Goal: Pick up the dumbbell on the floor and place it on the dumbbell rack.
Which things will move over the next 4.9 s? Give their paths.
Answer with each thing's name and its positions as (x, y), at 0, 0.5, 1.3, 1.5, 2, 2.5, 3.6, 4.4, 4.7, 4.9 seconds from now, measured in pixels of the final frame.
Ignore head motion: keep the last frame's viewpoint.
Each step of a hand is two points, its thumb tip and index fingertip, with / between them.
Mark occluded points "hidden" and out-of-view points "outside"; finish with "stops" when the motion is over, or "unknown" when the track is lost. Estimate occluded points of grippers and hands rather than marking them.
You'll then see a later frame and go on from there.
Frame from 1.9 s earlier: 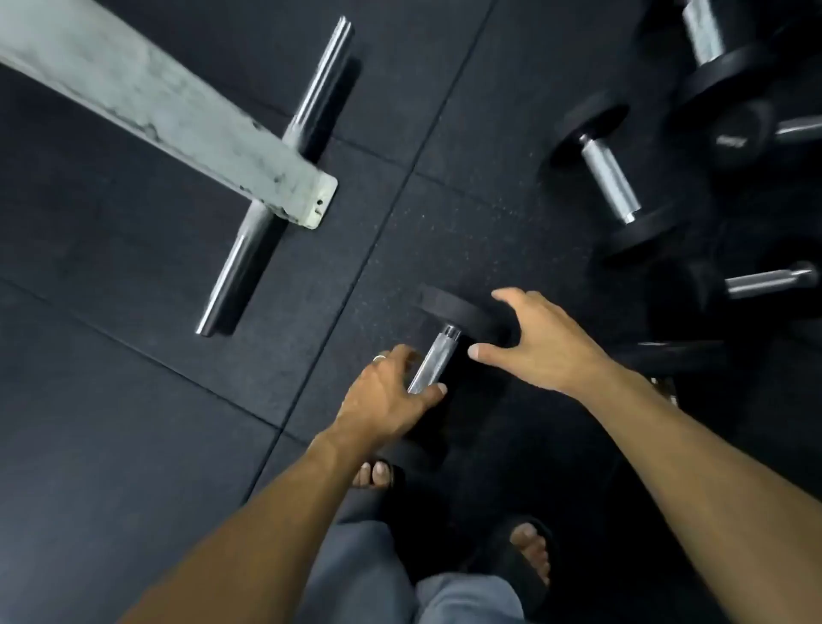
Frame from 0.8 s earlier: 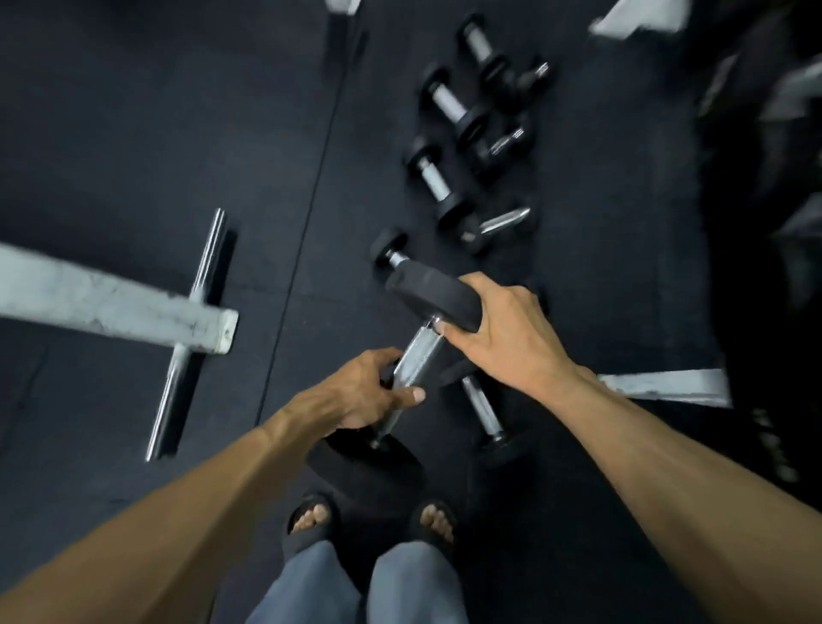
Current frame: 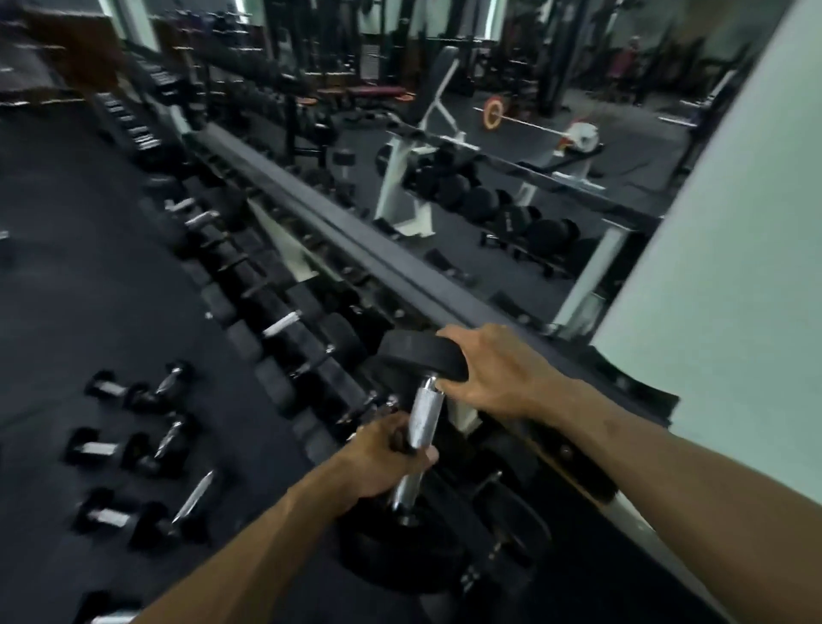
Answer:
large black dumbbell with chrome handle: (419, 437) (605, 390) stops
large black dumbbell with chrome handle: outside outside outside outside outside outside outside (257, 387) (429, 307) (491, 304)
left hand: (439, 456)/(426, 441) (616, 404)/(603, 396) (548, 369)/(530, 369) (444, 403)/(427, 395) outside outside outside (286, 415)/(282, 367) (440, 342)/(438, 304) (497, 335)/(491, 306)
right hand: (432, 381)/(432, 344) (629, 348)/(628, 333) (563, 336)/(559, 294) (460, 356)/(452, 312) (201, 561)/(195, 514) outside/(188, 621) outside/(195, 620) (259, 332)/(260, 285) (438, 261)/(446, 232) (506, 267)/(516, 246)

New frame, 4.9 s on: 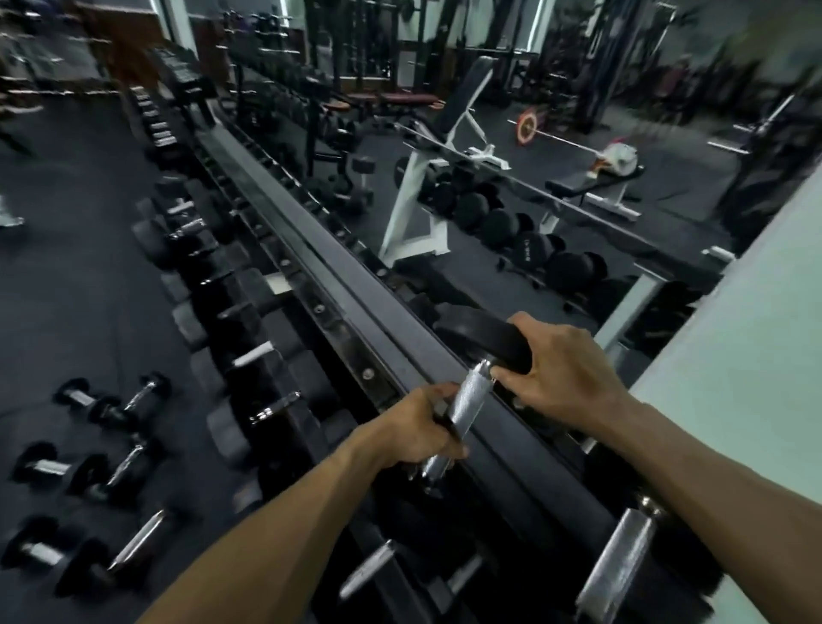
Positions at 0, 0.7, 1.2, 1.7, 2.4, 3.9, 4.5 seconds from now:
large black dumbbell with chrome handle: (462, 414) (488, 407) (475, 409) stops
medium black dumbbell with chrome handle: outside outside outside outside outside (103, 584) (74, 428)
left hand: (467, 458)/(468, 405) (489, 434)/(484, 407) (396, 401)/(389, 369) outside outside/(88, 614) outside/(122, 571) (84, 480)/(116, 419)
right hand: (487, 367)/(504, 335) (511, 371)/(527, 352) (420, 339)/(434, 294) outside/(20, 454) (126, 583)/(138, 543) (123, 548)/(124, 520) (109, 383)/(118, 346)

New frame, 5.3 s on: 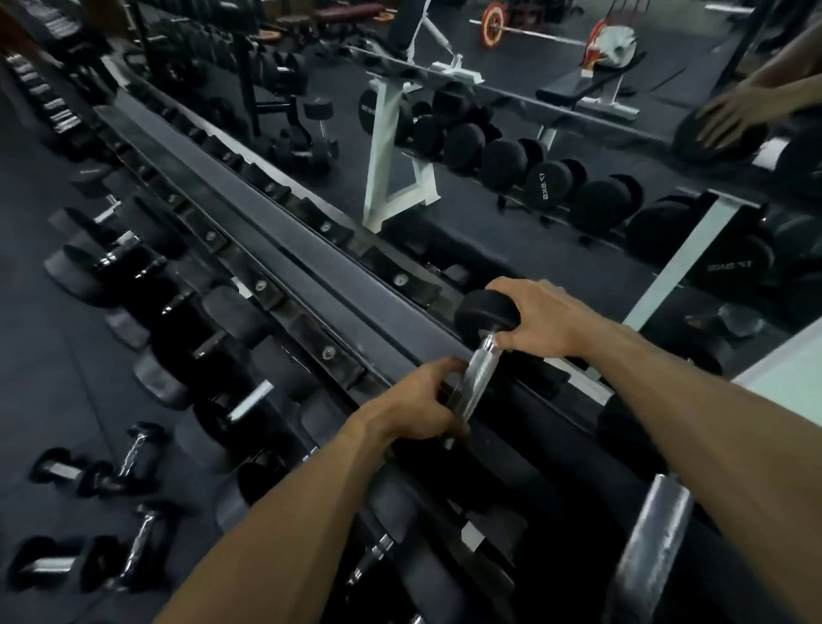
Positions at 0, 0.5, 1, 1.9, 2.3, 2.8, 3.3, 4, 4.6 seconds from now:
medium black dumbbell with chrome handle: (474, 383) (465, 383) (451, 390) stops
left hand: (468, 426)/(471, 366) (466, 414)/(452, 376) (295, 479)/(283, 453) outside outside outside outside outside outside
right hand: (491, 341)/(481, 311) (479, 339)/(475, 292) (279, 384)/(282, 321) outside outside outside outside outside outside

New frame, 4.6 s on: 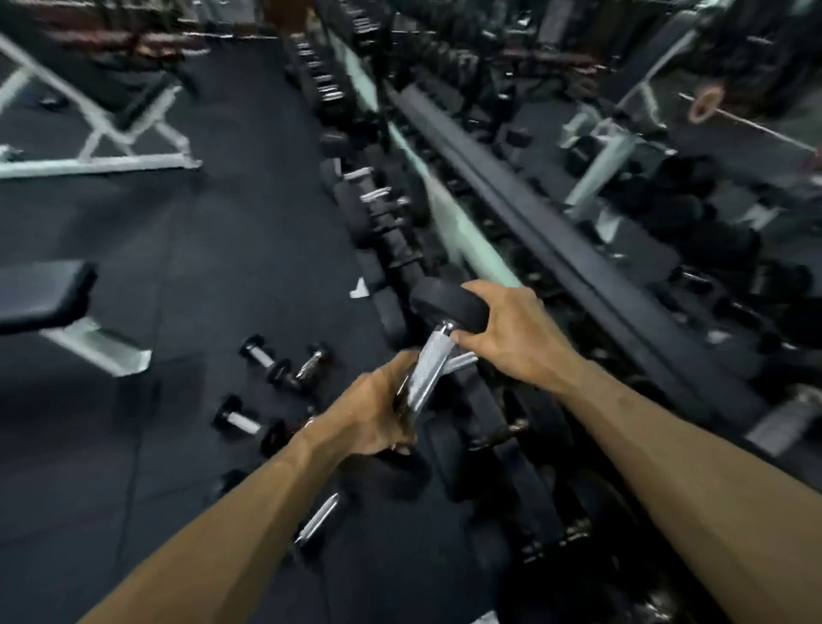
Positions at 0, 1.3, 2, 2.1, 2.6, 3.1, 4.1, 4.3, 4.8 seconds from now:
medium black dumbbell with chrome handle: (425, 376) (656, 317) hidden hidden hidden hidden hidden hidden (652, 305)
thin-headed black dumbbell with chrome handle: (317, 518) (317, 518) (317, 518) (317, 518) (317, 518) (325, 506) (323, 449) (323, 398) (454, 274)
left hand: (414, 437)/(433, 358) (648, 315)/(637, 290) (388, 370)/(375, 350) (346, 396)/(335, 378) (293, 482)/(292, 470) (329, 517)/(324, 490) (328, 471)/(328, 445) (330, 426)/(328, 399) (460, 308)/(456, 281)
right hand: (447, 336)/(450, 300) (690, 283)/(707, 262) (404, 317)/(401, 287) (358, 339)/(356, 309) (304, 436)/(313, 409) (335, 493)/(345, 468) (339, 426)/(333, 420) (341, 376)/(333, 367) (479, 258)/(465, 239)

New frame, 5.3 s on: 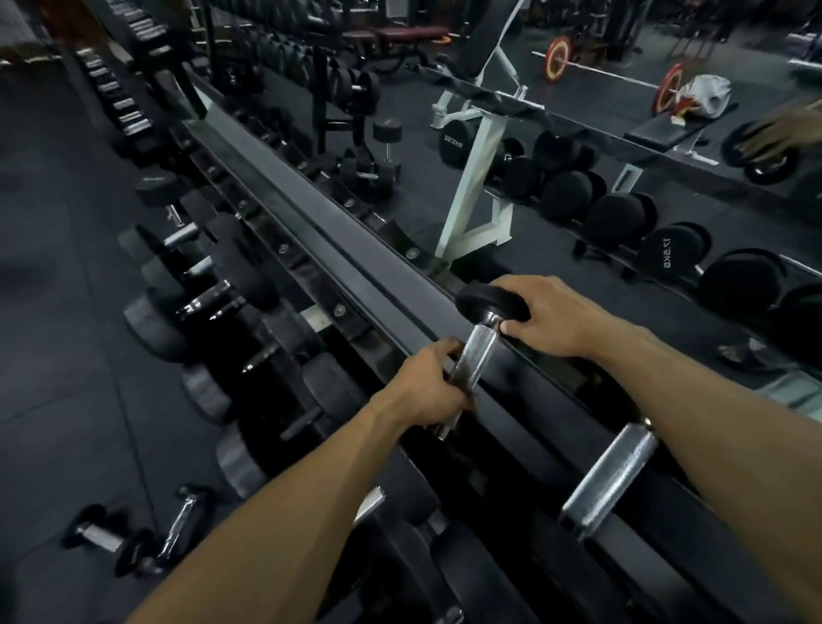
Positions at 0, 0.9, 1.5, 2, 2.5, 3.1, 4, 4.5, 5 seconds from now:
thin-headed black dumbbell with chrome handle: (469, 367) (463, 339) (450, 341) stops
medium black dumbbell with chrome handle: outside outside outside outside outside outside outside outside (336, 275)
left hand: (477, 399)/(471, 354) (460, 352)/(442, 328) (173, 524)/(169, 486) outside outside outside outside outside/(7, 452) (326, 324)/(339, 268)
right hand: (502, 325)/(482, 299) (487, 306)/(484, 279) (175, 433)/(174, 382) outside outside outside outside (6, 389)/(27, 336) (364, 235)/(376, 221)

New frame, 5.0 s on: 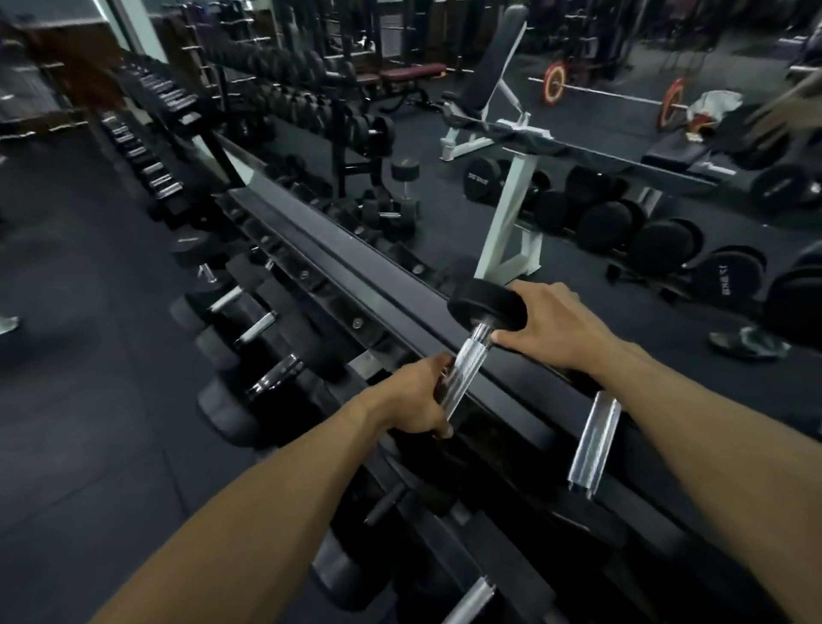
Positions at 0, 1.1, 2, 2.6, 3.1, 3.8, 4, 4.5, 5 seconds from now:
medium black dumbbell with chrome handle: (461, 376) (460, 351) stops
small black dumbbell with contoured chrome handle: outside outside outside outside outside outside outside outside (312, 316)
left hand: (456, 430)/(451, 360) (426, 342)/(419, 326) outside outside outside outside outside outside/(18, 549) (308, 361)/(315, 326)
right hand: (493, 334)/(498, 315) (436, 284)/(447, 248) outside outside outside outside outside (43, 513)/outside (333, 298)/(313, 273)

